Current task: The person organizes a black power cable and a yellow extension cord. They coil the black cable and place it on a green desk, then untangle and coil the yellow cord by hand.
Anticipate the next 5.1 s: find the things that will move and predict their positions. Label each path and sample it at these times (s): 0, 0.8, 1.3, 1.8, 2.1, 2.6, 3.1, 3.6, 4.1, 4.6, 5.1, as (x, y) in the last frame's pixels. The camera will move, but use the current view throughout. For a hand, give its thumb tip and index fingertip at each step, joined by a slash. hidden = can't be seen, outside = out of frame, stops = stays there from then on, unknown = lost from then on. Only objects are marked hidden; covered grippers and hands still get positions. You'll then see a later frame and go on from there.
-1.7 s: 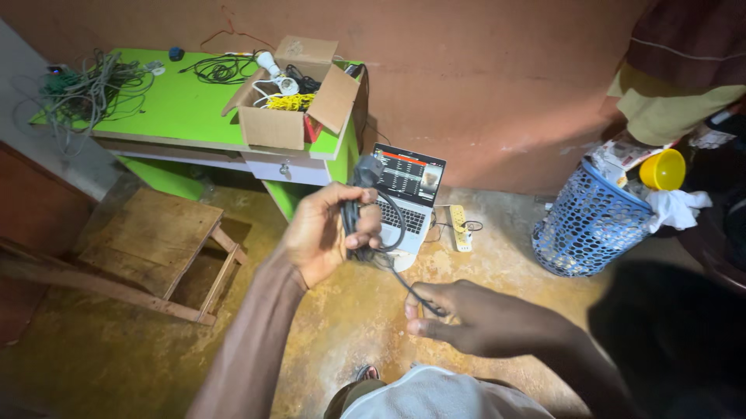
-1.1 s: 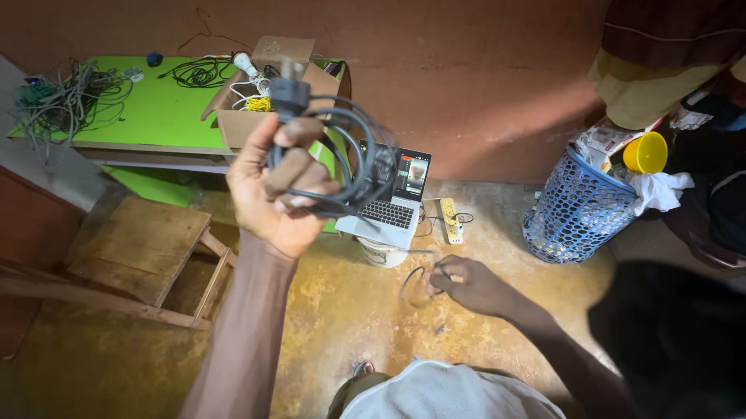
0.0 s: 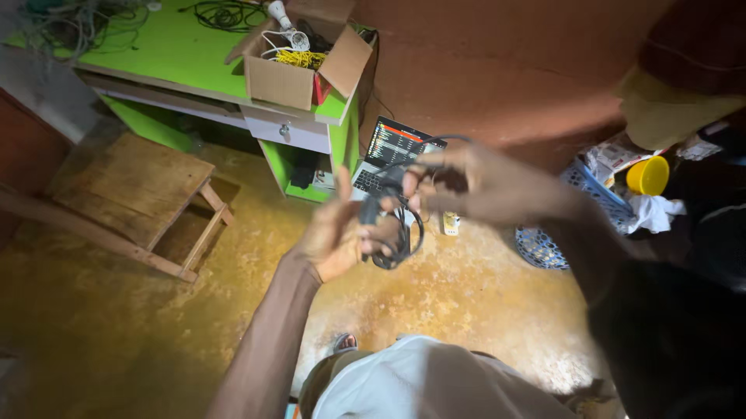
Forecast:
black laptop charger with cable: (394, 227) (418, 209) (479, 235) (520, 210) (540, 223) (552, 222) (508, 223) (467, 201) (478, 193) (450, 191) (447, 188)
left hand: (351, 176)/(385, 213) (323, 178)/(323, 177) (404, 206)/(399, 204) (461, 191)/(452, 191) (508, 201)/(501, 200) (540, 215)/(534, 219) (479, 212)/(478, 201) (416, 196)/(413, 187) (447, 176)/(452, 179) (433, 184)/(447, 187) (419, 178)/(416, 177)
right hand: (410, 213)/(406, 195) (441, 270)/(438, 265) (513, 165)/(489, 185) (584, 165)/(559, 162) (616, 209)/(607, 196) (628, 205)/(613, 201) (582, 173)/(578, 179) (528, 138)/(503, 161) (497, 200)/(485, 191) (494, 195)/(497, 182) (451, 197)/(452, 185)

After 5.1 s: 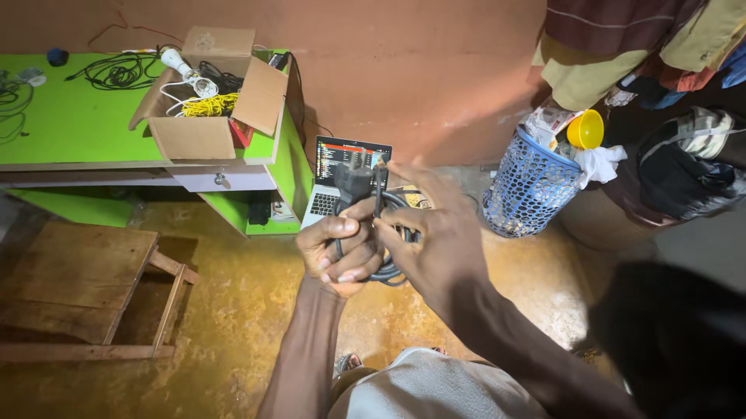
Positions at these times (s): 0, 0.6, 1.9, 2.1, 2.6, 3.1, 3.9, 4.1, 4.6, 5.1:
black laptop charger with cable: (379, 227) (380, 274) (356, 219) (384, 223) (481, 265) (523, 291) (465, 341) (462, 348) (445, 357) (399, 345)
left hand: (347, 225)/(344, 224) (335, 267)/(325, 258) (334, 238)/(324, 222) (357, 255)/(352, 235) (475, 292)/(479, 273) (519, 304)/(512, 304) (424, 339)/(413, 319) (411, 347)/(404, 318) (404, 354)/(396, 329) (363, 360)/(333, 373)
right hand: (386, 234)/(383, 222) (358, 263)/(334, 223) (368, 241)/(348, 183) (419, 230)/(391, 188) (469, 224)/(440, 226) (477, 249)/(452, 241) (451, 331)/(399, 311) (436, 323)/(404, 314) (413, 340)/(396, 336) (379, 245)/(372, 245)

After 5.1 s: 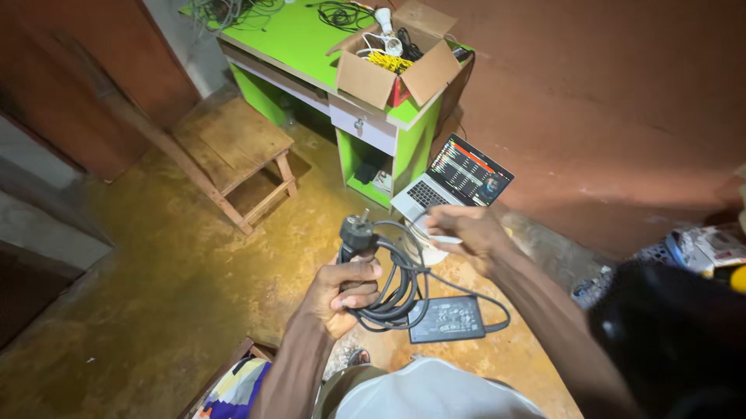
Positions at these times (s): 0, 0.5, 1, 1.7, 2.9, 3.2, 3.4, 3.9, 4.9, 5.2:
black laptop charger with cable: (406, 291) (401, 271) (418, 288) (408, 307) (396, 303) (397, 300) (400, 284) (378, 259) (411, 199) (417, 193)
left hand: (375, 271)/(350, 266) (365, 227)/(358, 242) (401, 242)/(398, 252) (401, 267)/(378, 277) (373, 249)/(353, 266) (382, 248)/(365, 262) (383, 236)/(374, 247) (367, 208)/(349, 224) (392, 166)/(388, 180) (395, 163)/(391, 179)
right hand: (436, 216)/(430, 216) (464, 223)/(448, 211) (417, 260)/(424, 250) (407, 286)/(413, 283) (410, 273)/(407, 275) (434, 265)/(428, 267) (445, 253)/(441, 250) (434, 228)/(430, 224) (434, 179)/(427, 173) (451, 146)/(441, 154)

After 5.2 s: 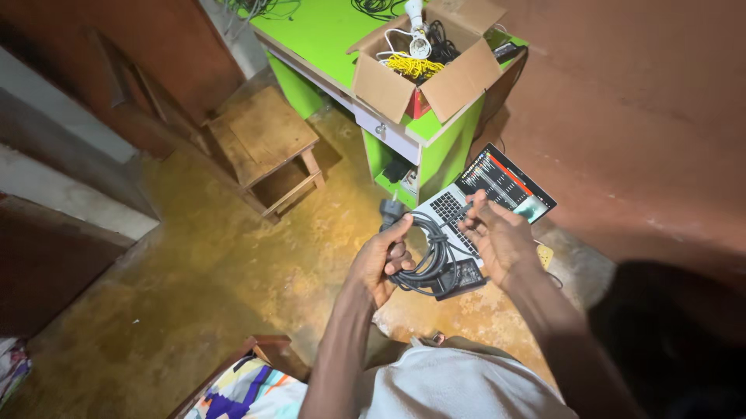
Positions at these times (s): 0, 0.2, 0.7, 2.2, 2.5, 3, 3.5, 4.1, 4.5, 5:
black laptop charger with cable: (429, 256) (398, 244) (333, 200) (316, 123) (327, 128) (296, 142) (175, 89) (186, 114) (195, 63) (284, 12)
left hand: (405, 218)/(399, 236) (383, 207)/(381, 222) (351, 196)/(340, 195) (316, 146)/(317, 158) (322, 161)/(334, 179) (294, 183)/(291, 188) (194, 122)/(208, 115) (195, 120)/(211, 107) (206, 61)/(215, 66) (238, 30)/(254, 53)
right hand: (478, 196)/(466, 202) (419, 225)/(416, 216) (357, 188)/(347, 192) (328, 147)/(341, 120) (348, 149)/(347, 147) (325, 182)/(321, 175) (213, 122)/(231, 114) (231, 136)/(252, 143) (226, 90)/(233, 95) (302, 36)/(302, 39)

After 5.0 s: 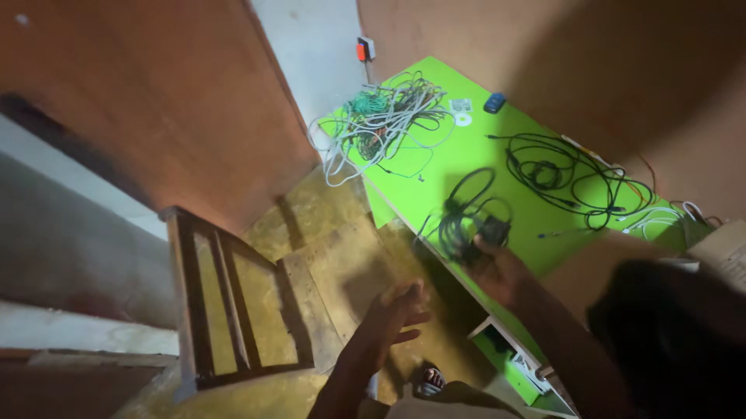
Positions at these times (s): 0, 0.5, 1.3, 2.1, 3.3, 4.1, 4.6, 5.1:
black laptop charger with cable: (472, 223) (480, 241) (485, 231) (498, 238) (501, 224) stops
left hand: (417, 284)/(417, 285) (430, 264)/(430, 263) (476, 190)/(471, 198) (480, 224)/(483, 219) (385, 249)/(372, 218) (367, 76)/(373, 62) (385, 99)/(386, 75) (409, 231)/(423, 211)
right hand: (479, 241)/(474, 238) (476, 249)/(463, 253) (491, 290)/(476, 283) (491, 263)/(490, 257) (494, 270)/(472, 260) (504, 260)/(488, 257) (504, 269)/(497, 259) (696, 411)/outside

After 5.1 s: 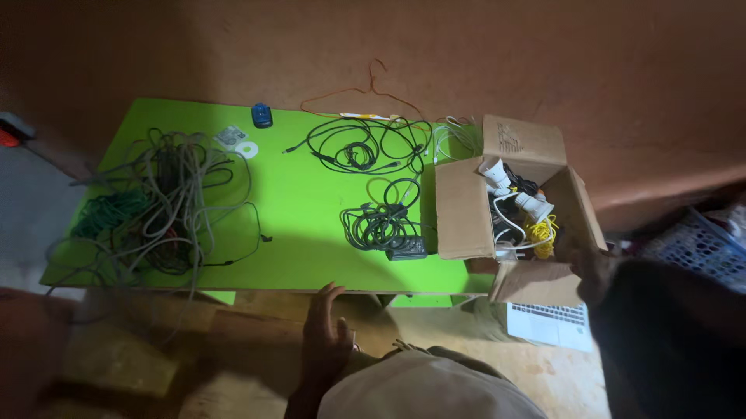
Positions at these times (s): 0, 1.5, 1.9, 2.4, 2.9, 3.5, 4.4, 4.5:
yellow cord bundle: (543, 236) (583, 276) (584, 308) (633, 336) outside outside outside outside
left hand: (342, 320)/(336, 290) (527, 259)/(527, 280) (563, 317)/(545, 324) (593, 339)/(578, 317) (720, 405)/(700, 397) outside outside outside
right hand: (569, 251)/(572, 253) (563, 274)/(575, 260) (555, 361)/(578, 291) (589, 366)/(582, 354) outside outside outside outside

